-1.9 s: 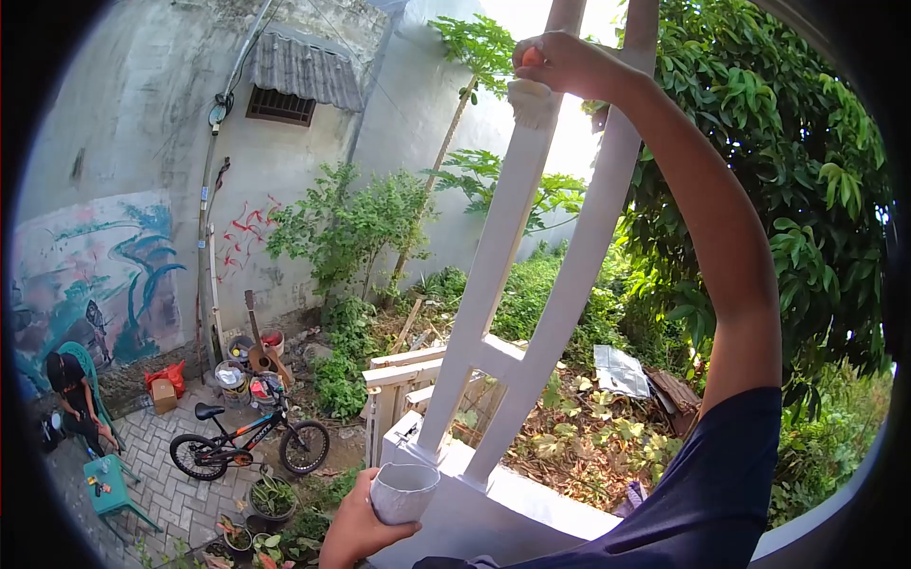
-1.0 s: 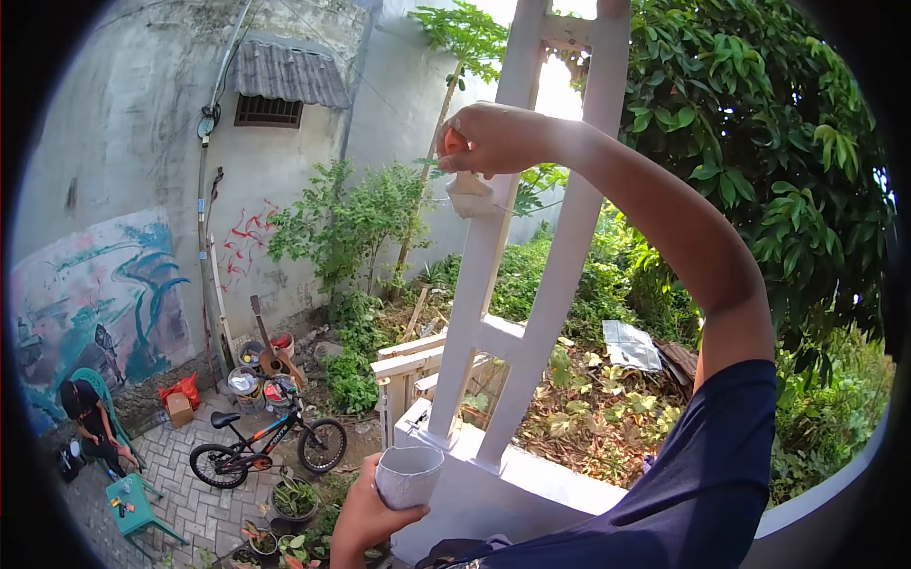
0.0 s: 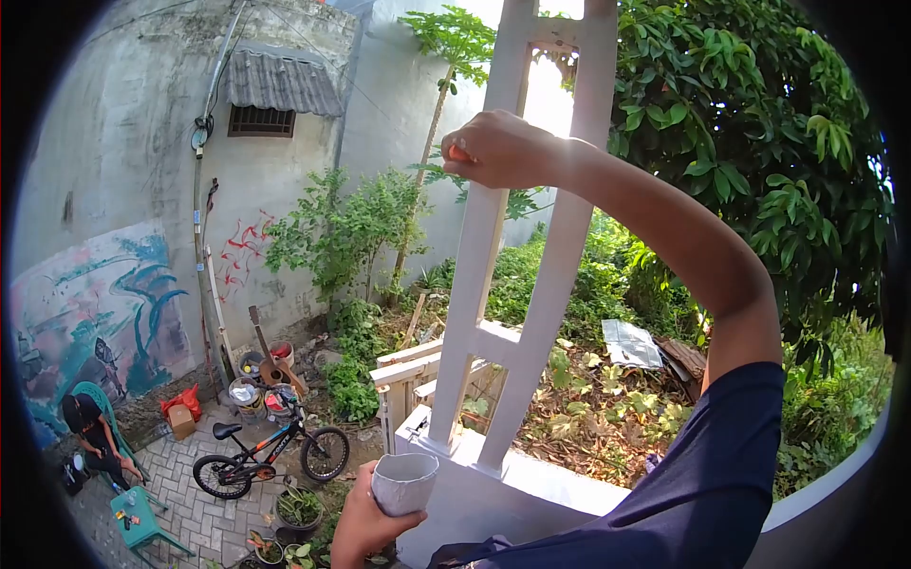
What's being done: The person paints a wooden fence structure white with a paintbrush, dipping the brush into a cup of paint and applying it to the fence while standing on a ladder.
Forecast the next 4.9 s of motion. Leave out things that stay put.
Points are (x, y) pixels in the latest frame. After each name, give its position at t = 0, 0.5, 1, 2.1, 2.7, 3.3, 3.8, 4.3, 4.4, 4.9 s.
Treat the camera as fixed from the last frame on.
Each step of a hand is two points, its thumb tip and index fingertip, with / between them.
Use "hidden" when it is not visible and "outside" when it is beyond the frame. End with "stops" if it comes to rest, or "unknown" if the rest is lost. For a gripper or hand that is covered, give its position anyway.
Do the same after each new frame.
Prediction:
orange-handled paintbrush: (458, 154) (485, 122) (509, 51) hidden (432, 225) (447, 153) (460, 94) (571, 14) (596, 26) (578, 18)
white paint cup: (404, 484) (425, 489) (422, 488) (422, 489) (430, 489) (424, 489) (423, 489) (410, 486) (407, 485) (401, 486)
left hand: (427, 515)/(387, 466) (443, 521)/(404, 471) (439, 520)/(401, 471) (441, 521)/(405, 475) (448, 523)/(413, 472) (439, 522)/(410, 471) (436, 520)/(411, 472) (427, 518)/(396, 468) (426, 517)/(395, 466) (417, 516)/(385, 468)
right hand: (451, 163)/(463, 159) (468, 104)/(480, 101) (507, 50)/(507, 48) (478, 1)/(488, 5) (411, 207)/(429, 204) outside (454, 103)/(464, 98) outside outside outside

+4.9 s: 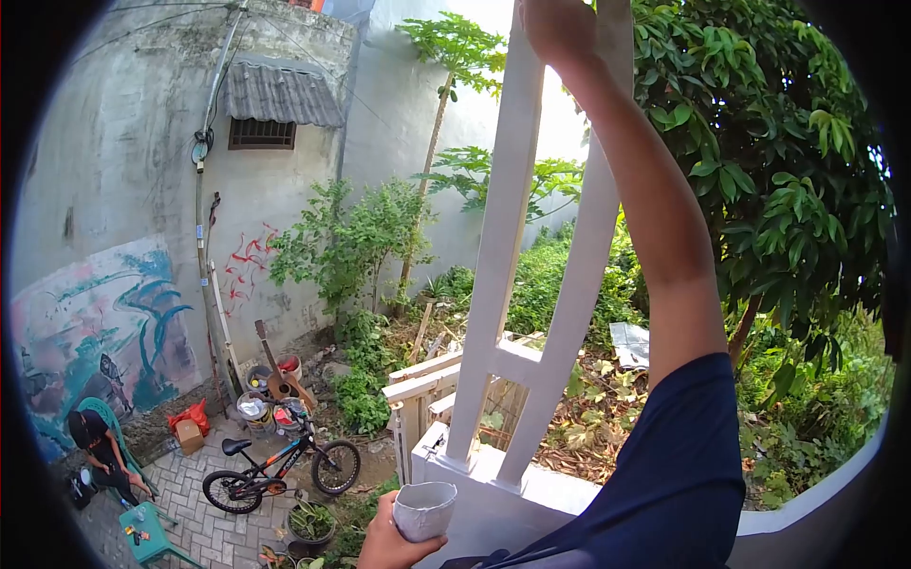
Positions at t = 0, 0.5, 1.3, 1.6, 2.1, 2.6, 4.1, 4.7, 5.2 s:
orange-handled paintbrush: (595, 23) (577, 16) (607, 20) (618, 22) (619, 20) (620, 18) hidden (632, 34) (610, 270)
white paint cup: (424, 511) (428, 510) (424, 511) (422, 510) (424, 511) (412, 509) (425, 512) (439, 515) (459, 518)
left hand: (442, 540)/(407, 493) (445, 541)/(414, 494) (445, 544)/(412, 499) (443, 544)/(414, 496) (448, 542)/(413, 493) (437, 540)/(403, 491) (449, 544)/(414, 497) (459, 548)/(429, 500) (481, 549)/(444, 503)
right hand: outside outside outside outside (504, 10)/(508, 13) outside outside (632, 12)/(638, 12) (609, 284)/(613, 272)

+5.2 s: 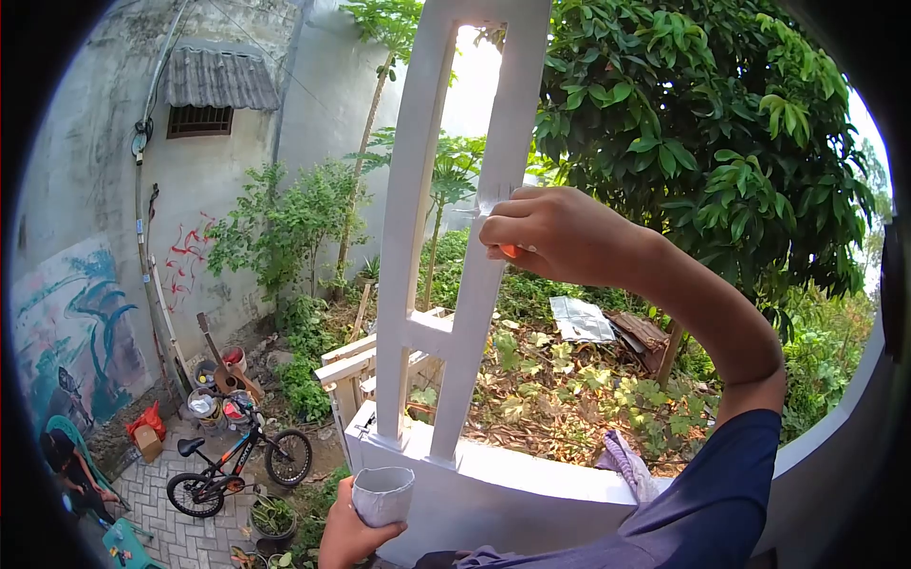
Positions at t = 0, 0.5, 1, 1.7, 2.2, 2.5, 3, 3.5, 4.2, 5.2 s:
orange-handled paintbrush: (497, 230) (490, 234) (484, 239) (404, 501) (404, 498) (379, 505) (370, 513) (320, 498) (318, 504) (323, 405)
white paint cup: (383, 495) (390, 496) (377, 492) (307, 483) (286, 488) (265, 506) (274, 519) (308, 522) (297, 528) (240, 511)
left hand: (408, 527)/(368, 481) (409, 527)/(369, 482) (400, 525)/(360, 475) (339, 512)/(291, 465) (322, 512)/(268, 475) (302, 521)/(247, 498) (310, 535)/(255, 512) (345, 531)/(291, 512) (333, 531)/(277, 516) (266, 516)/(224, 501)
right hand: (496, 244)/(500, 233) outside (493, 263)/(489, 253) (434, 497)/(430, 504) (413, 512)/(411, 515) (390, 514)/(387, 521) (376, 524)/(381, 530) (322, 491)/(303, 509) (325, 511)/(326, 523) (330, 389)/(328, 387)

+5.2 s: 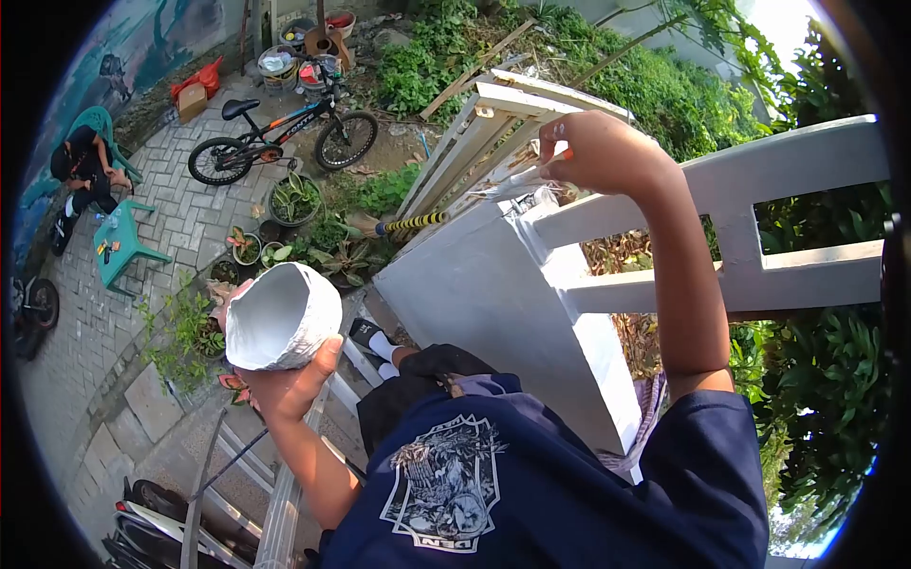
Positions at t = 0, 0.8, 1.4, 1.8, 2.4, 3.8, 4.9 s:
orange-handled paintbrush: (530, 176) (548, 187) (535, 194) (542, 186) (560, 186) (479, 215) (324, 320)
white paint cup: (283, 317) (264, 321) (256, 318) (256, 318) (261, 318) (269, 326) (356, 399)
left hand: (333, 343)/(256, 284) (312, 342)/(257, 297) (301, 336)/(245, 298) (298, 336)/(253, 300) (306, 340)/(268, 307) (322, 356)/(251, 291) (435, 437)/(317, 362)
right hand: (564, 166)/(557, 155) (550, 176)/(551, 165) (542, 181)/(543, 169) (551, 173)/(556, 163) (564, 169)/(570, 170) (512, 251)/(506, 284) (379, 321)/(319, 349)

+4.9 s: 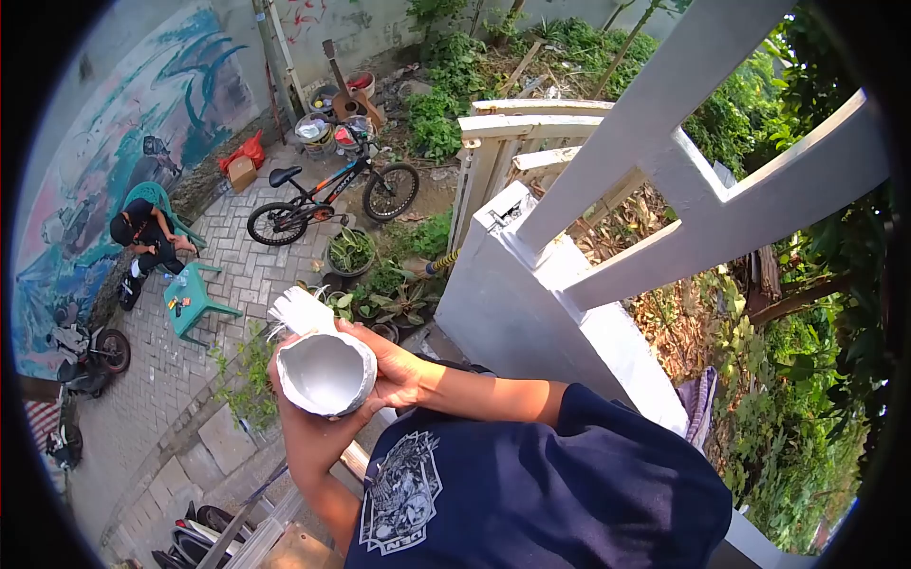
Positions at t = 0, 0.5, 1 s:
orange-handled paintbrush: (310, 319) (293, 329) (302, 327)
white paint cup: (327, 373) (354, 339) (366, 332)
left hand: (381, 405)/(297, 342) (303, 466)/(237, 437) (295, 443)/(268, 439)

